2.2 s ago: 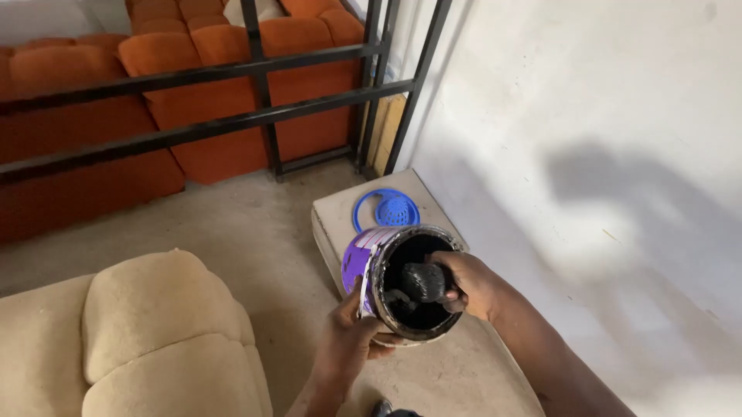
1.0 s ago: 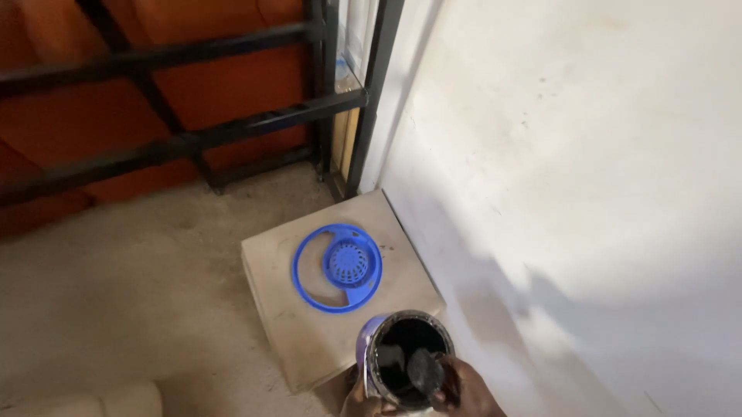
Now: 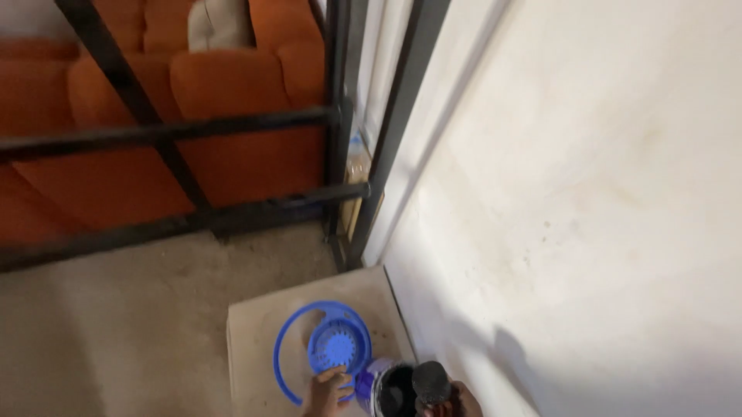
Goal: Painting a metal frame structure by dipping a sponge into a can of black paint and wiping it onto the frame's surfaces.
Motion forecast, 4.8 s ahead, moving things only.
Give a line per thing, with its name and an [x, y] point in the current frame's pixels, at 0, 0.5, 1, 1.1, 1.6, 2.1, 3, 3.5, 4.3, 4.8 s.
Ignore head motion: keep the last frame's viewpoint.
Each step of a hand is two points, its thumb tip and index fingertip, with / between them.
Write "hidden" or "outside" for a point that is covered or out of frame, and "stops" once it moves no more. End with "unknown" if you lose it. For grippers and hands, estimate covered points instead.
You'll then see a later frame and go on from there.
orange sponge soaked in black paint: [432, 386] [398, 294] [330, 246] [323, 231] [347, 111] outside outside outside outside outside
left hand: [343, 372]/[349, 367] [145, 226]/[178, 252] [101, 163]/[169, 158] [138, 117]/[209, 135] [279, 67]/[295, 75] outside outside outside outside outside
right hand: [441, 378]/[427, 397] [410, 299]/[395, 278] [331, 258]/[350, 241] [325, 244]/[343, 225] [349, 111]/[358, 113] outside outside outside outside outside

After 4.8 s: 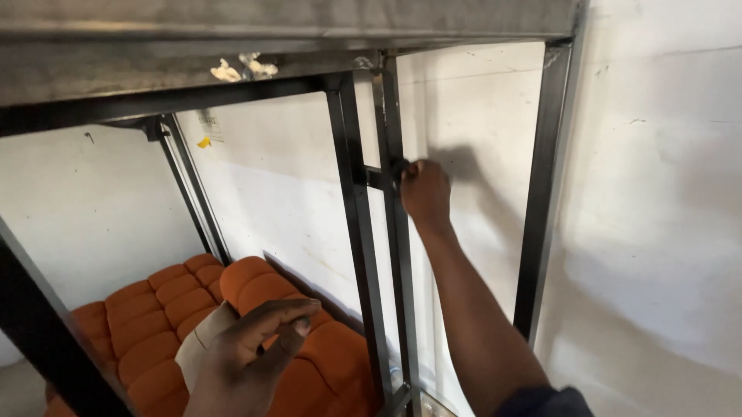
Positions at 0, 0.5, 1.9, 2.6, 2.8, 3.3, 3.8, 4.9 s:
orange sponge soaked in black paint: [402, 174] [400, 178] hidden [410, 219] [416, 226] [444, 182] [422, 179] [355, 132]
left hand: [302, 322]/[320, 304] [361, 324]/[375, 307] [335, 328]/[350, 313] [364, 335]/[380, 326] [369, 341]/[384, 332] [392, 329]/[405, 320] [375, 317]/[387, 308] [378, 326]/[394, 324]
right hand: [410, 172]/[408, 183] [403, 175]/[401, 187] [394, 217]/[382, 223] [413, 226]/[408, 222] [419, 222]/[419, 217] [441, 186]/[447, 172] [420, 179]/[418, 172] [362, 135]/[360, 135]

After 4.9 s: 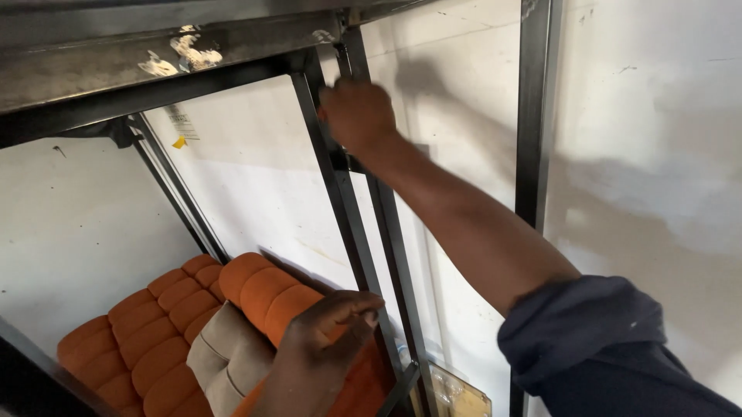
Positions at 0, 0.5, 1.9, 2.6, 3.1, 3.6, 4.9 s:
orange sponge soaked in black paint: [326, 111] [364, 224] [411, 289] [344, 159] [316, 213] hidden [385, 57]
left hand: [369, 312]/[386, 307] [376, 325]/[390, 318] [390, 315]/[403, 306] [323, 320]/[329, 302] [354, 291]/[364, 290] [330, 299]/[316, 315] [346, 310]/[349, 308]
right hand: [334, 114]/[332, 114] [371, 223]/[368, 214] [414, 287]/[415, 286] [337, 188]/[343, 150] [327, 208]/[322, 204] [383, 62]/[386, 52] [387, 44]/[386, 33]

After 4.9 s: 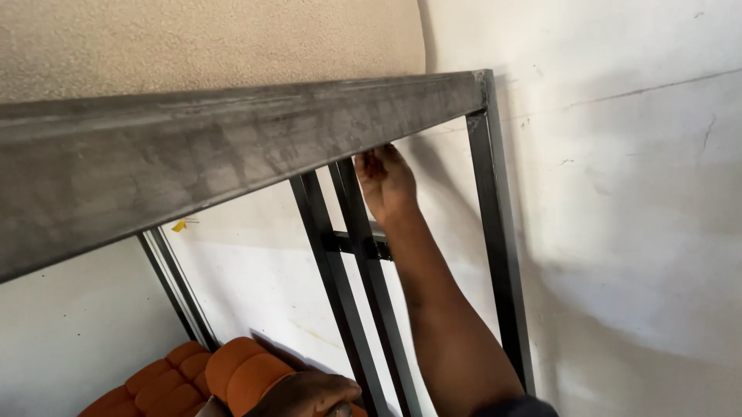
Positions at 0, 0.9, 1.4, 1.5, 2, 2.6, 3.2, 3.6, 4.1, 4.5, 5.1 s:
orange sponge soaked in black paint: [373, 164] [410, 132] hidden hidden hidden [402, 159] [316, 179] [244, 195] [133, 220] [317, 158] [328, 176]
right hand: [374, 155]/[373, 147] [418, 144]/[418, 137] [352, 157]/[350, 169] [354, 159]/[348, 176] [430, 159]/[411, 167] [422, 193]/[393, 171] [365, 171]/[347, 181] [361, 178]/[352, 178] [202, 224]/[138, 201] [335, 164]/[313, 150] [334, 201]/[327, 172]

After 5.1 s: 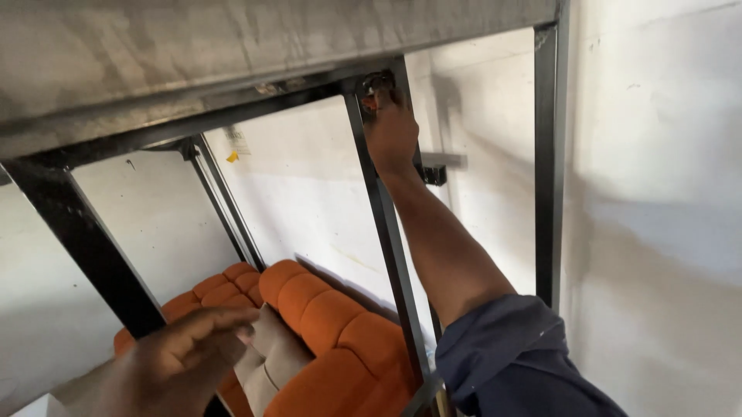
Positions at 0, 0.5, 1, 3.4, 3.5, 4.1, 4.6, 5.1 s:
orange sponge soaked in black paint: [374, 94] [396, 81] [257, 86] hidden hidden outside outside outside
left hand: [243, 330]/[260, 314] [253, 347]/[260, 330] [224, 302]/[242, 294] outside outside outside outside outside
right hand: [378, 119]/[374, 90] [401, 91]/[396, 81] [250, 84]/[256, 98] unknown

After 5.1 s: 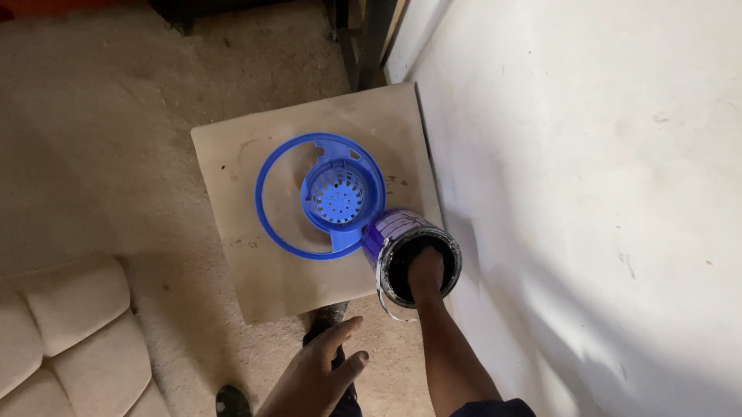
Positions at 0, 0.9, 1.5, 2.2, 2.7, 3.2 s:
orange sponge soaked in black paint: [417, 293] [406, 274] [404, 271] [408, 285] [377, 375] hidden
left hand: [363, 356]/[360, 318] [369, 341]/[365, 315] [345, 339]/[346, 316] [329, 345]/[329, 319] unknown
right hand: [426, 255]/[420, 258] [414, 267]/[418, 273] [412, 258]/[411, 272] [425, 269]/[416, 279] unknown

